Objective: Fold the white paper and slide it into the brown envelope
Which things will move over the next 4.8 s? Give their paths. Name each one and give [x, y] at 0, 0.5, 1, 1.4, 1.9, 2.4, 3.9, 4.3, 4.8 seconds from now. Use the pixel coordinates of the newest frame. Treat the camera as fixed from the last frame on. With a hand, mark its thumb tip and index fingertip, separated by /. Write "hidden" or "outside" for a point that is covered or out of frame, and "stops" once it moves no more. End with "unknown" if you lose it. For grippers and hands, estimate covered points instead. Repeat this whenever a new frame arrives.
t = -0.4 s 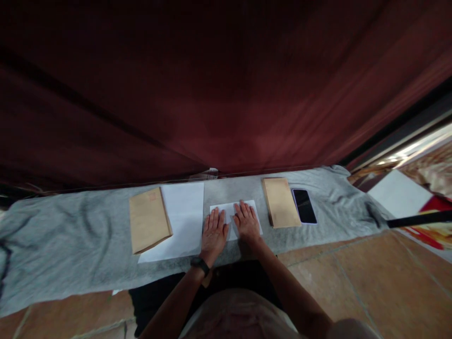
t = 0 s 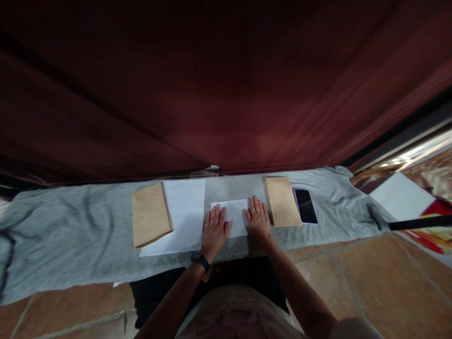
folded white paper: [235, 218] [235, 218] [235, 218] [235, 218] [235, 218] [235, 218] [236, 217] [247, 196] [229, 224]
left hand: [228, 223]/[225, 209] [237, 242]/[233, 223] [229, 243]/[229, 226] [228, 243]/[228, 226] [240, 221]/[235, 206] [228, 217]/[223, 203] [228, 223]/[223, 209] [233, 214]/[235, 202] [229, 226]/[230, 222]
right hand: [247, 212]/[251, 200] [246, 212]/[250, 200] [239, 224]/[240, 210] [244, 244]/[245, 227] [247, 244]/[250, 227] [249, 243]/[250, 226] [255, 213]/[255, 217] [260, 208]/[257, 205] [247, 225]/[245, 215]

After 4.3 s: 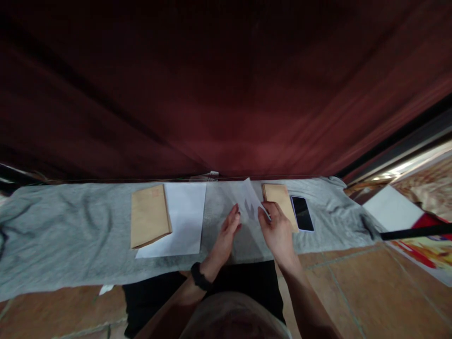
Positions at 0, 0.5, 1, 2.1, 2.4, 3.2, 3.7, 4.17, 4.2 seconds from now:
folded white paper: [247, 200] [229, 226] [252, 232] [236, 224] stops
left hand: [233, 217]/[235, 206] [229, 228]/[230, 225] [235, 233]/[237, 229] [216, 223]/[213, 214] [215, 223]/[211, 213] [233, 225]/[229, 211] [227, 225]/[227, 211] stops
right hand: [259, 211]/[257, 209] [246, 228]/[244, 219] [272, 229]/[262, 230] [234, 228]/[233, 215] [233, 227]/[233, 214] [240, 226]/[241, 212] [232, 222]/[233, 210] [240, 219]/[242, 207] [241, 219]/[243, 207]

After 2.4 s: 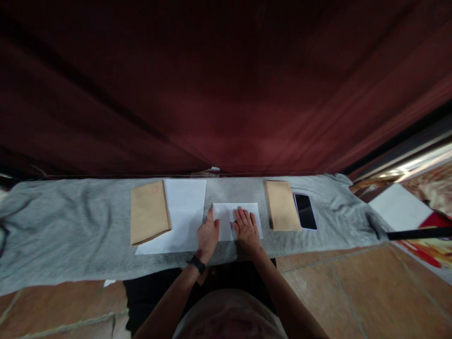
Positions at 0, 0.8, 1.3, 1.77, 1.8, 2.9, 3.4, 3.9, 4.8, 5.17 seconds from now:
left hand: [216, 220]/[212, 209] [234, 222]/[230, 207] [228, 222]/[228, 208] [228, 222]/[227, 208] [228, 222]/[227, 208] [229, 224]/[225, 210] [240, 241]/[234, 223] [229, 240]/[221, 222] [229, 218]/[223, 204] [226, 220]/[227, 205]
right hand: [234, 224]/[234, 211] [242, 223]/[242, 209] [233, 219]/[234, 206] [241, 216]/[244, 204] [242, 216]/[245, 204] [246, 236]/[251, 220] [245, 236]/[251, 220] [246, 236]/[251, 220] [244, 230]/[247, 215] [231, 219]/[231, 207]

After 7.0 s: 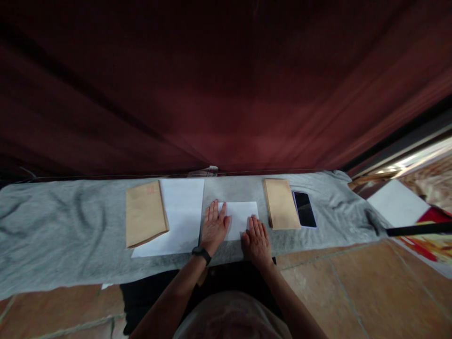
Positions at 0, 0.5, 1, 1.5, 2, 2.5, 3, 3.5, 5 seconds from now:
left hand: [228, 219]/[225, 205] [239, 239]/[241, 222] [230, 251]/[228, 232] [225, 253]/[228, 236] [227, 252]/[228, 234] [239, 239]/[239, 223] [239, 217]/[238, 204] [238, 232]/[239, 216] [239, 259]/[240, 241]
right hand: [245, 235]/[250, 219] [248, 236]/[253, 220] [250, 235]/[254, 220] [238, 245]/[238, 228] [245, 248]/[248, 232] [246, 248]/[246, 233] [247, 248]/[246, 232] [246, 248]/[245, 233] [240, 214]/[243, 201]

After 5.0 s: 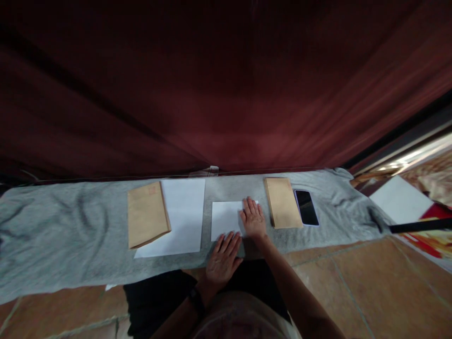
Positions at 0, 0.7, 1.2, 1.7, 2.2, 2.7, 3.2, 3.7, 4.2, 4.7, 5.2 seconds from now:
folded white paper: [237, 219] [237, 219] [237, 219] [237, 219] [237, 219] [237, 219] [237, 219] [237, 219] [237, 219] [237, 218] [236, 190]
left hand: [242, 258]/[243, 240] [240, 257]/[243, 241] [240, 221]/[237, 207] [230, 220]/[221, 206] [229, 222]/[217, 208] [229, 222]/[217, 208] [228, 224]/[217, 210] [226, 246]/[220, 229] [236, 251]/[234, 234] [235, 252]/[233, 233] [230, 250]/[226, 232]
right hand: [242, 213]/[244, 201] [242, 223]/[245, 208] [246, 222]/[250, 208] [247, 222]/[257, 208] [250, 225]/[262, 212] [241, 232]/[246, 217] [250, 232]/[259, 218] [252, 233]/[259, 218] [257, 225]/[262, 216] [259, 221]/[259, 225] [262, 216]/[255, 210]

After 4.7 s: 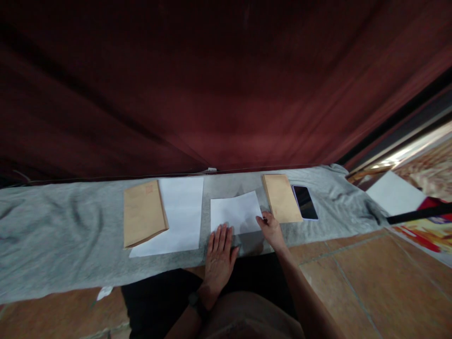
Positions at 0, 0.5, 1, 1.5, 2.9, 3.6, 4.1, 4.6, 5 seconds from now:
folded white paper: [236, 214] [234, 183] [238, 225] [238, 224] [239, 218] [239, 215] stops
left hand: [235, 248]/[232, 229] [229, 246]/[225, 227] [232, 242]/[237, 232] [252, 227]/[252, 214] [225, 231]/[226, 233] [224, 217]/[224, 220] [223, 213]/[222, 215] [224, 210]/[221, 213] [225, 208]/[220, 211]
right hand: [258, 215]/[258, 220] [261, 208]/[253, 202] [255, 250]/[244, 241] [254, 253]/[244, 239] [259, 233]/[257, 239] [254, 218]/[256, 222] [253, 213]/[257, 216] [253, 210]/[258, 214] [253, 209]/[260, 212]

